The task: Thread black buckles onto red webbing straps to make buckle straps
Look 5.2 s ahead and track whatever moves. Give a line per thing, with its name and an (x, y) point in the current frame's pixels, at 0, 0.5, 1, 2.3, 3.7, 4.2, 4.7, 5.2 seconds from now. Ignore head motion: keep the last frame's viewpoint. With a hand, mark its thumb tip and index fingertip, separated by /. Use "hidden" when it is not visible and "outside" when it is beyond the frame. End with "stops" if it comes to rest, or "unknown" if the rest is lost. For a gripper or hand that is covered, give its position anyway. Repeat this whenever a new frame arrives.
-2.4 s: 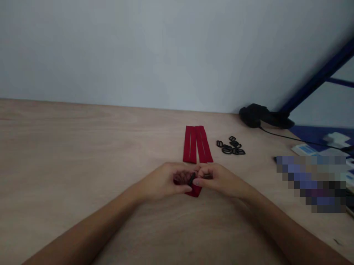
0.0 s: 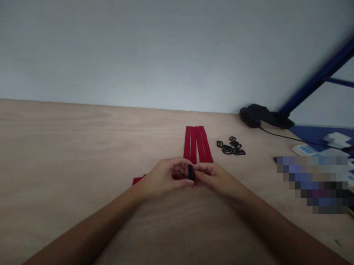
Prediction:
red webbing strap with attached buckle: (176, 177) (175, 175) (173, 177) (161, 181) (161, 203) (180, 181) (181, 173) (179, 171)
black plastic buckle: (190, 172) (190, 172) (190, 174) (205, 173) (196, 170) (192, 173) (194, 173) (188, 171)
left hand: (193, 185)/(196, 170) (194, 182)/(194, 170) (193, 184)/(196, 172) (186, 179)/(189, 174) (192, 172)/(200, 177) (190, 169)/(193, 174) (197, 183)/(198, 169) (190, 179)/(192, 168)
right hand: (191, 172)/(186, 175) (192, 176)/(189, 170) (193, 173)/(187, 172) (204, 175)/(198, 175) (195, 171)/(190, 174) (196, 170)/(184, 167) (194, 170)/(195, 171) (200, 165)/(202, 166)

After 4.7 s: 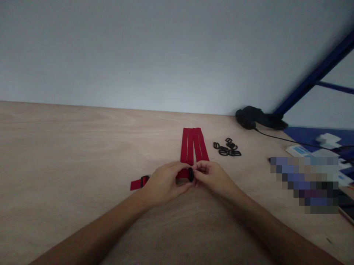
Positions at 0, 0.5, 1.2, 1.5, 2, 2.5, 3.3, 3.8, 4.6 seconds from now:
left hand: (193, 184)/(194, 171) (186, 180)/(189, 170) (189, 186)/(193, 173) (189, 187)/(195, 173) (190, 189)/(200, 171) (192, 185)/(195, 170) (188, 173)/(188, 176) (186, 174)/(186, 178) (187, 177)/(185, 181)
right hand: (191, 172)/(192, 172) (196, 166)/(198, 168) (194, 177)/(191, 173) (195, 175)/(191, 173) (193, 175)/(193, 174) (193, 167)/(197, 168) (193, 167)/(195, 167) (189, 183)/(184, 170) (188, 187)/(184, 175)

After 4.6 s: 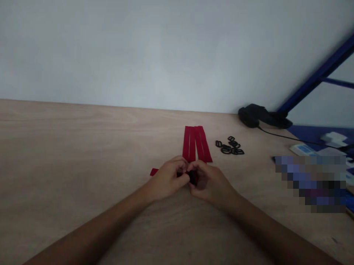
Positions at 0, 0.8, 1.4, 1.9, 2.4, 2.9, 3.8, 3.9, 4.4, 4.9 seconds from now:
red webbing strap with attached buckle: (179, 174) (182, 170) (178, 171) (186, 170) (176, 166) (180, 171) (175, 169) (176, 169) (174, 171) (172, 179)
black plastic buckle: (192, 177) (199, 167) (192, 169) (196, 168) (203, 164) (204, 172) stops
left hand: (190, 175)/(187, 179) (187, 173)/(185, 170) (186, 173)/(186, 175) (186, 172)/(183, 178) (170, 163)/(170, 158) (186, 184)/(190, 169) (165, 174)/(173, 169) (165, 174)/(171, 173) (162, 172)/(170, 169) (153, 162)/(156, 164)
right hand: (190, 185)/(186, 173) (197, 166)/(196, 163) (193, 172)/(195, 176) (196, 171)/(200, 175) (199, 166)/(205, 170) (203, 167)/(207, 173) (205, 166)/(212, 173) (206, 164)/(206, 165) (196, 195)/(191, 195) (201, 171)/(199, 173)

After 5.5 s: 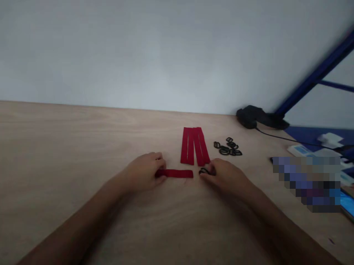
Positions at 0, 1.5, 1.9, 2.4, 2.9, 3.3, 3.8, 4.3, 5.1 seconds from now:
red webbing strap with attached buckle: (169, 173) (162, 178) (160, 179) (160, 179) (161, 178) (179, 177) (180, 176) (181, 177) (184, 181)
black plastic buckle: (205, 172) (197, 171) (197, 172) (192, 173) (190, 174) (191, 176) (186, 174) (186, 177) (192, 180)
left hand: (164, 176)/(164, 173) (184, 180)/(187, 180) (186, 177)/(188, 179) (187, 175)/(190, 180) (187, 173)/(189, 172) (195, 187)/(195, 171) (194, 184)/(193, 171) (192, 185)/(197, 174) (198, 194)/(204, 174)
right hand: (203, 173)/(211, 175) (203, 175)/(197, 174) (198, 174)/(193, 170) (192, 178)/(189, 174) (192, 174)/(191, 171) (192, 175)/(194, 171) (201, 172)/(200, 166) (194, 179)/(189, 175) (193, 180)/(196, 178)

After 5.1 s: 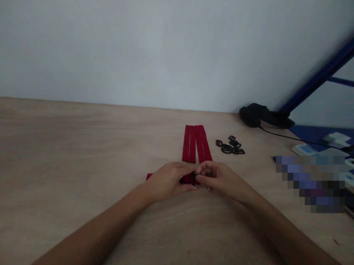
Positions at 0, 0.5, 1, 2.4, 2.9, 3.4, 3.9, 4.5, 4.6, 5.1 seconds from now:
red webbing strap with attached buckle: (186, 179) (185, 177) (179, 172) (185, 178) (185, 180) (183, 176) (186, 175) (184, 179) stops
black plastic buckle: (194, 178) (195, 174) (196, 174) (190, 175) (190, 177) (189, 173) (189, 175) (192, 179) stops
left hand: (200, 192)/(206, 172) (196, 186)/(201, 170) (192, 173)/(194, 175) (194, 184)/(199, 171) (194, 186)/(200, 173) (192, 181)/(198, 170) (191, 185)/(201, 171) (195, 189)/(208, 174) (194, 189)/(208, 176) (195, 186)/(205, 174)
right hand: (195, 178)/(198, 176) (192, 178)/(199, 173) (191, 183)/(189, 172) (193, 176)/(193, 172) (193, 180)/(194, 178) (192, 179)/(192, 174) (198, 170)/(203, 180) (195, 176)/(197, 186) (195, 175)/(198, 185) (194, 169)/(197, 183)

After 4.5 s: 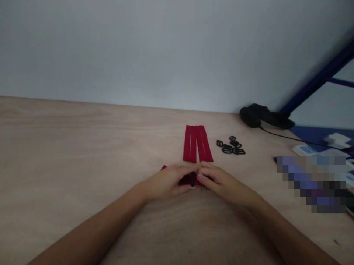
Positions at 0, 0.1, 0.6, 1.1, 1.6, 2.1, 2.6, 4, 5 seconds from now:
red webbing strap with attached buckle: (185, 179) (185, 179) (186, 177) (180, 171) (183, 173) (184, 170) (184, 173) (187, 168) (181, 172)
black plastic buckle: (192, 179) (193, 179) (194, 177) (196, 173) (193, 177) (197, 173) (195, 176) (204, 171) (211, 165)
left hand: (196, 189)/(209, 173) (195, 189)/(208, 175) (195, 185)/(206, 174) (191, 172)/(190, 174) (190, 176)/(189, 179) (188, 167)/(186, 167) (190, 175)/(191, 179) (176, 164)/(177, 168) (171, 169)/(174, 171)
right hand: (195, 176)/(197, 185) (196, 175)/(199, 184) (195, 169)/(197, 182) (196, 167)/(199, 180) (191, 186)/(188, 173) (196, 177)/(193, 167) (193, 183)/(189, 172) (199, 174)/(198, 170) (211, 170)/(203, 162)

